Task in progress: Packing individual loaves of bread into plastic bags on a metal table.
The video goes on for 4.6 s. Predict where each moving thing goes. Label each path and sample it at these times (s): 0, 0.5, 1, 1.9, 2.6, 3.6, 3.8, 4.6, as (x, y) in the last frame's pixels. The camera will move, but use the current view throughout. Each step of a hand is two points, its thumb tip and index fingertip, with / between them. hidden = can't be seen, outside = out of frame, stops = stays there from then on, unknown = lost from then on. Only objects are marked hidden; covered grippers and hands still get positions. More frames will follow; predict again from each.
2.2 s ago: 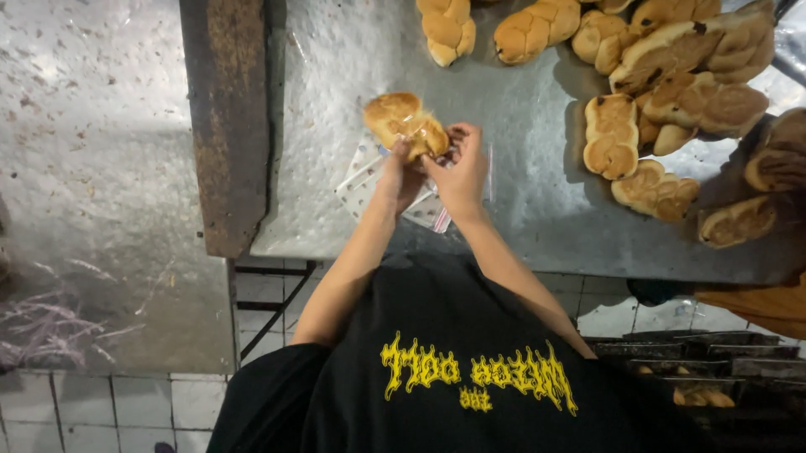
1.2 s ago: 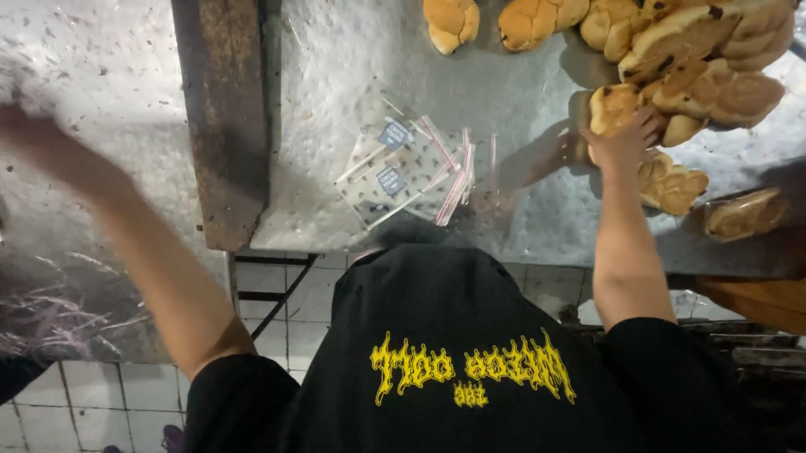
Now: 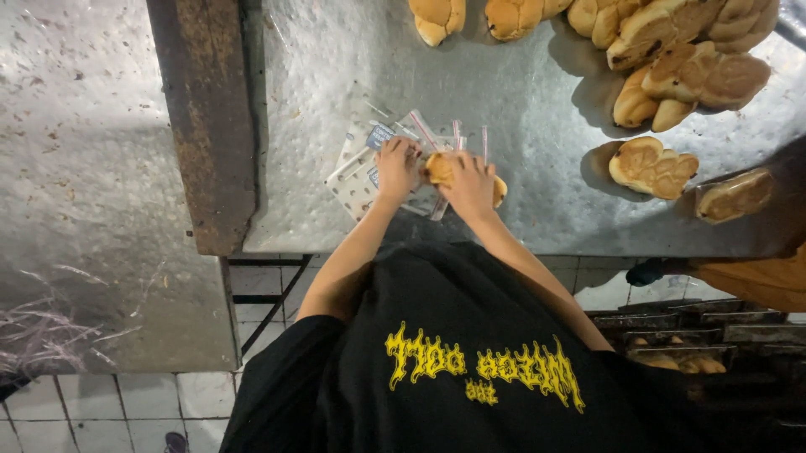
braided bread loaf: (463, 179) (450, 168) (428, 168) (393, 118) (171, 43) hidden hidden hidden
braided bread loaf: (437, 16) (437, 16) (437, 16) (437, 16) (437, 16) (478, 108) (478, 116) (467, 178)
clear printed plastic bag: (388, 138) (399, 112) (416, 126) (394, 104) (183, 78) hidden hidden hidden
left hand: (417, 155)/(417, 154) (420, 155)/(419, 154) (415, 116)/(404, 119) (379, 102)/(404, 99) (173, 78)/(186, 87) (400, 158)/(399, 146) (417, 168)/(422, 149) (423, 160)/(420, 156)
right hand: (440, 187)/(446, 157) (436, 180)/(439, 133) (419, 163)/(433, 129) (417, 161)/(443, 112) (441, 48)/(461, 23) (451, 130)/(480, 90) (450, 128)/(479, 83) (440, 191)/(458, 158)

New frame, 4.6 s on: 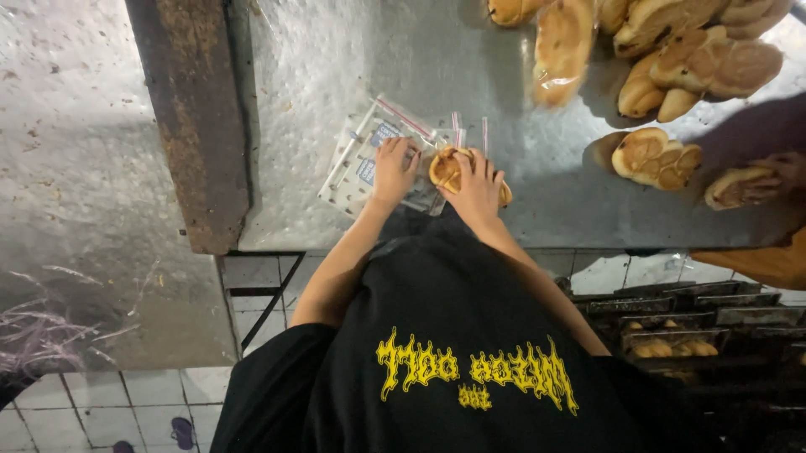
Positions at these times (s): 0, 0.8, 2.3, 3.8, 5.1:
braided bread loaf: (466, 176) (447, 153) (423, 122) (412, 61) (295, 108)
clear printed plastic bag: (393, 143) (401, 130) (400, 100) (401, 54) (293, 107)
braided loaf in clear bag: (563, 50) (563, 50) (563, 50) (563, 50) (581, 49)
left hand: (420, 156)/(417, 152) (427, 152)/(419, 139) (421, 99)/(417, 77) (435, 98)/(438, 92) (252, 74)/(282, 104)
right hand: (437, 188)/(457, 154) (429, 172)/(438, 133) (425, 156)/(452, 117) (438, 125)/(470, 85) (601, 34)/(608, 37)

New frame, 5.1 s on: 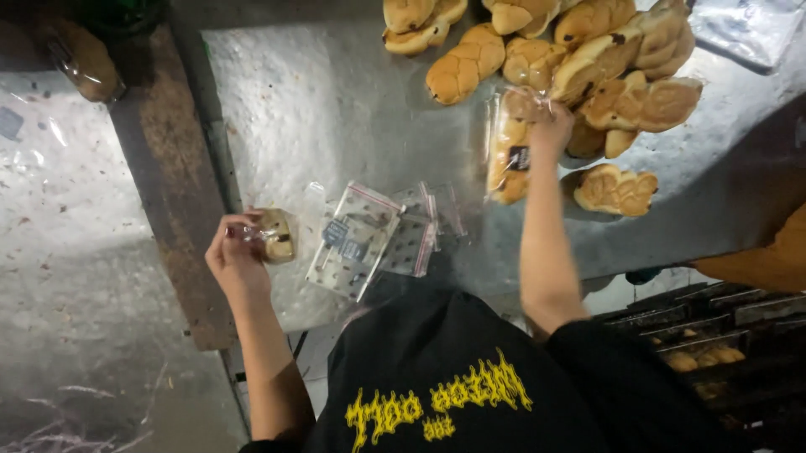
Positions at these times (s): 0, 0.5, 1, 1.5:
braided bread loaf: (268, 235) (347, 254) (323, 262) (368, 257)
clear printed plastic bag: (266, 234) (342, 248) (320, 255) (366, 252)
braided loaf in clear bag: (524, 113) (514, 122) (509, 132) (474, 158)
bagged loaf with dark label: (509, 164) (509, 164) (523, 238) (526, 233)
left hand: (226, 222)/(255, 236) (331, 227)/(336, 216) (308, 231)/(313, 223) (368, 233)/(375, 226)
right hand: (538, 99)/(545, 100) (524, 142)/(533, 120) (522, 179)/(522, 175) (529, 161)/(527, 156)

